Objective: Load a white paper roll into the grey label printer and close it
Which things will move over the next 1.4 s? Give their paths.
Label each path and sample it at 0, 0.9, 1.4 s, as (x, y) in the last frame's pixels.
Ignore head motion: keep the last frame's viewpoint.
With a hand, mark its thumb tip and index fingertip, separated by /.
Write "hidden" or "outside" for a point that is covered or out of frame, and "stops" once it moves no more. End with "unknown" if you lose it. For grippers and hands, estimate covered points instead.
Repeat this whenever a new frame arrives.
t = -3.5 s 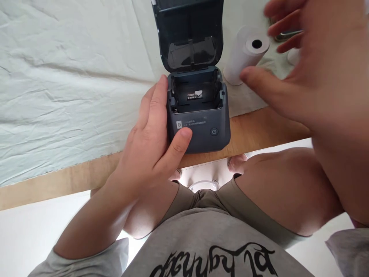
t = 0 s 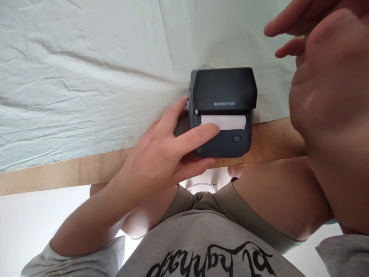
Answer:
left hand: (209, 154)/(215, 133) (214, 158)/(203, 92) (215, 160)/(200, 101)

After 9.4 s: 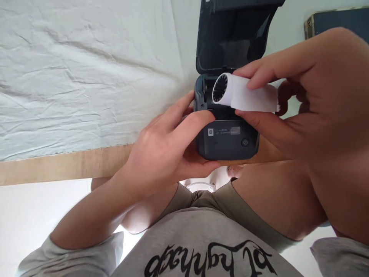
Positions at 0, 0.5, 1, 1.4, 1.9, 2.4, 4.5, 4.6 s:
grey label printer: (227, 115) (231, 123) (232, 125) (231, 126) (230, 122) (236, 118) (230, 128) (232, 128)
white paper roll with wide core: (245, 93) (244, 95) (236, 105) (230, 112) (231, 124) (232, 128) stops
left hand: (224, 157)/(214, 125) (210, 156)/(214, 134) (221, 163)/(217, 138) (215, 157)/(204, 93) (217, 145)/(215, 100) (219, 153)/(211, 99) (218, 167)/(208, 105) (219, 166)/(211, 107)
right hand: (222, 101)/(227, 92) (237, 107)/(237, 101) unknown

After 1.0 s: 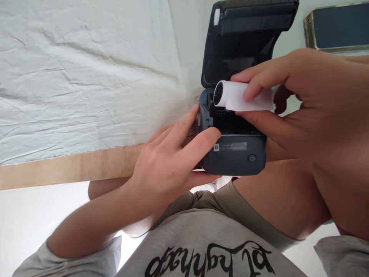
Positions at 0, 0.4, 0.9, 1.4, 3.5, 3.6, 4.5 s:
grey label printer: (233, 125) (232, 126) (230, 122) (236, 118) (231, 128) (233, 128) (230, 118)
white paper roll with wide core: (236, 104) (231, 112) (232, 123) (232, 127) stops
left hand: (222, 163)/(217, 138) (217, 158)/(204, 92) (218, 145)/(215, 99) (220, 154)/(210, 98) (219, 168)/(208, 105) (220, 167)/(211, 107) (221, 164)/(206, 101)

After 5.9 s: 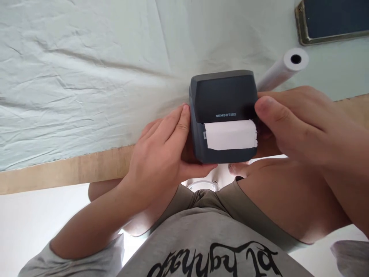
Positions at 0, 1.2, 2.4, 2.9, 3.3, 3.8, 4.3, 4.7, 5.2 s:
grey label printer: (224, 117) (224, 108) (222, 117) (230, 113) (225, 111) (224, 114) (223, 113) (226, 113) (221, 111)
white paper roll with narrow core: (283, 70) (283, 70) (283, 70) (283, 70) (283, 70) (274, 79) (249, 83) (228, 86) (221, 109)
white paper roll with wide core: hidden (224, 113) hidden (338, 55) (352, 51) stops
left hand: (216, 157)/(200, 109) (202, 148)/(194, 105) (198, 160)/(204, 105) (228, 151)/(219, 81) (227, 151)/(216, 99) (223, 168)/(212, 99) (221, 153)/(198, 100) (218, 153)/(198, 103) (215, 149)/(197, 104)
right hand: (247, 92)/(256, 133) (243, 66)/(242, 62) unknown

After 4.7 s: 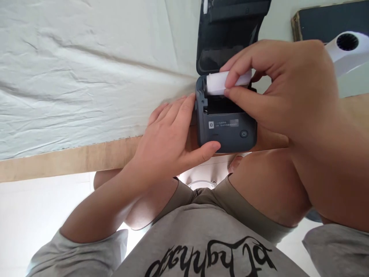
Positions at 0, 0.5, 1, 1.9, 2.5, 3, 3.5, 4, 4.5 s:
grey label printer: (227, 106) (222, 104) (224, 100) (222, 112) (223, 114) (224, 113) (225, 111) (223, 105) (223, 102)
white paper roll with narrow core: (228, 82) (221, 100) (226, 102) hidden hidden hidden hidden (226, 102) (225, 103)
left hand: (219, 141)/(201, 98) (216, 136)/(199, 99) (212, 122)/(198, 93) (219, 140)/(221, 100) (223, 153)/(206, 87) (223, 152)/(202, 98) (214, 152)/(202, 100) (209, 142)/(198, 101) (207, 141)/(195, 101)
right hand: (231, 90)/(229, 87) (232, 105)/(227, 107) (243, 119)/(236, 105) (231, 99)/(222, 76) (252, 101)/(234, 72) (253, 112)/(240, 65) (249, 107)/(243, 65) (274, 44)/(260, 61) (217, 112)/(222, 96)

